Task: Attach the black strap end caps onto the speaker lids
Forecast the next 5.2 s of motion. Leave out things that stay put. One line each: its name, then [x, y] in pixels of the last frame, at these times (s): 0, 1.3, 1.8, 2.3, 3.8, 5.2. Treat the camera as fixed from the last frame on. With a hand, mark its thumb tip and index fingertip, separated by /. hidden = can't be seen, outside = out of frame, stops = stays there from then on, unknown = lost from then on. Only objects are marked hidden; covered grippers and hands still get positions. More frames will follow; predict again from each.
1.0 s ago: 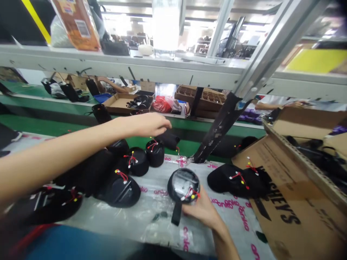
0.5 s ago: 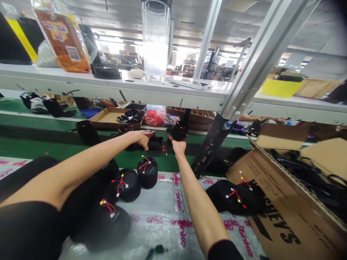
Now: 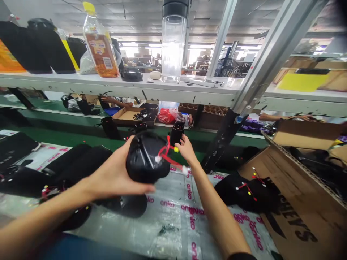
black cylindrical speaker with strap cap: [177, 134] [167, 131] stops
black cylindrical speaker with wires: [146, 157] [191, 211] [190, 210] [178, 203] [179, 202] [181, 205]
black end cap with strap: hidden hidden outside hidden [198, 205] [198, 203]
left hand: [155, 185]/[153, 139] [192, 216]/[187, 202] [202, 221]/[197, 203] [186, 201]/[186, 199] [187, 197]/[186, 197] [186, 197]/[189, 196]
right hand: [174, 139]/[176, 133] outside outside unknown

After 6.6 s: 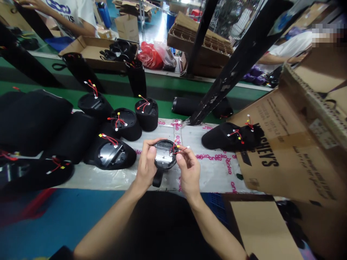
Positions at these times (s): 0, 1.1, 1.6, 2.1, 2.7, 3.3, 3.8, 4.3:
black cylindrical speaker with wires: [164, 156] [164, 160] [164, 160] [163, 161] [164, 163] [195, 95] [158, 78] [153, 78]
black end cap with strap: [164, 154] [164, 158] [164, 159] [163, 160] [163, 161] [198, 88] [158, 71] [152, 65]
black cylindrical speaker with wires: [187, 106] [187, 106] [187, 106] [187, 106] [187, 106] [128, 64] [73, 26] [161, 181]
left hand: [153, 147]/[161, 142] [150, 149]/[162, 142] [152, 152]/[163, 142] [151, 152]/[162, 143] [158, 162]/[157, 138] unknown
right hand: [176, 154]/[175, 149] [169, 168]/[174, 145] [166, 172]/[171, 144] [165, 174]/[165, 147] [161, 173]/[166, 144] [179, 108]/[199, 91] [155, 72]/[159, 70] [174, 121]/[170, 117]

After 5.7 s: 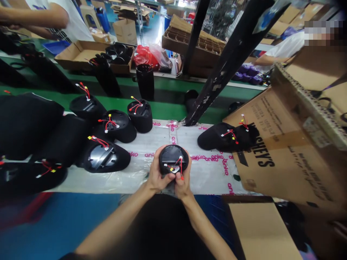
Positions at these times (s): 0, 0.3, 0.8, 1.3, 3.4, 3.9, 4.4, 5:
black end cap with strap: hidden hidden hidden hidden hidden outside [231, 196] [201, 159]
left hand: [173, 175]/[164, 146] [172, 166]/[165, 147] [165, 159]/[173, 144] [178, 153]/[182, 147] [167, 142]/[168, 149] [171, 180]/[169, 164] [181, 169]/[177, 170] [186, 158]/[183, 158]
right hand: [176, 170]/[182, 150] [176, 167]/[183, 152] [176, 166]/[184, 150] [190, 149]/[185, 150] unknown

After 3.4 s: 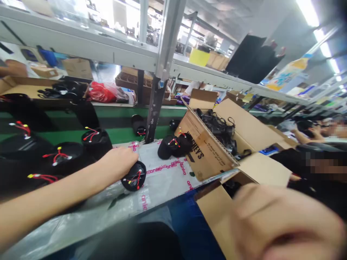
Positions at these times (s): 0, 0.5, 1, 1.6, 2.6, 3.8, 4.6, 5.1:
black end cap with strap: hidden [241, 153] [181, 187] [162, 169] [156, 170] [154, 170] [154, 174] [137, 170]
left hand: [126, 160]/[129, 166] [133, 193]/[130, 178] [140, 178]/[136, 180] [143, 168]/[141, 168] [143, 168]/[146, 169] [142, 169]/[142, 168] [145, 172]/[146, 173] [135, 176]/[140, 173]

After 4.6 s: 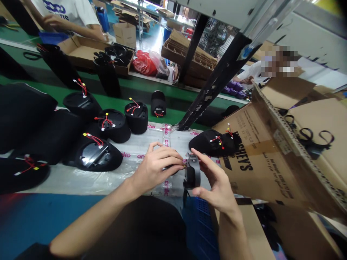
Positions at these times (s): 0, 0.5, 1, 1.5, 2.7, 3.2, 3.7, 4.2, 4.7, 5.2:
black cylindrical speaker with wires: [171, 163] [162, 161] [168, 162] [169, 162] [170, 162] [171, 162] [171, 161] [167, 164] [167, 162] [169, 161]
black end cap with strap: [192, 172] [176, 163] [169, 160] [170, 160] [171, 160] [172, 160] [172, 159] [168, 162] [167, 160] [169, 159]
left hand: [181, 166]/[182, 166] [168, 164]/[174, 163] [158, 156]/[168, 146] [165, 159]/[167, 155] [173, 159]/[174, 159] [173, 161]/[175, 159] [171, 154]/[174, 148] [156, 160]/[160, 154] [156, 156]/[164, 147] [161, 154]/[170, 146]
right hand: [188, 193]/[192, 151] [166, 181]/[176, 147] [156, 173]/[171, 147] [179, 158]/[177, 152] [166, 177]/[173, 146] [166, 178]/[173, 147] [174, 172]/[171, 148] [180, 157]/[176, 153] [177, 162]/[177, 152] [174, 178]/[178, 152]

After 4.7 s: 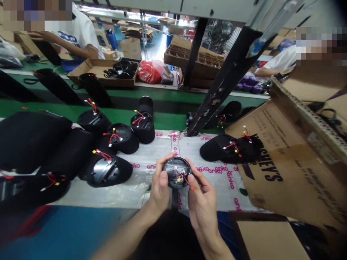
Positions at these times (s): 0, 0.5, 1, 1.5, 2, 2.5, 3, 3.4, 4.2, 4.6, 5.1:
black cylindrical speaker with wires: [176, 174] [178, 174] [177, 171] [158, 90] [150, 95] stops
black end cap with strap: [176, 172] [177, 173] [176, 170] [158, 84] [149, 83] stops
black cylindrical speaker with wires: [145, 107] [145, 107] [145, 107] [131, 98] [102, 79] [170, 173] [174, 180] [171, 177] [176, 180] [179, 181] [178, 183]
black end cap with strap: hidden hidden hidden hidden hidden hidden hidden hidden [259, 242] [196, 183] [206, 174]
left hand: [164, 169]/[172, 157] [168, 166]/[179, 155] [161, 167]/[168, 144] unknown
right hand: [187, 175]/[187, 162] [185, 191]/[188, 161] [176, 182]/[177, 157] [152, 94]/[162, 88] [155, 101]/[161, 81] [169, 195]/[178, 160] [177, 187]/[183, 170] unknown

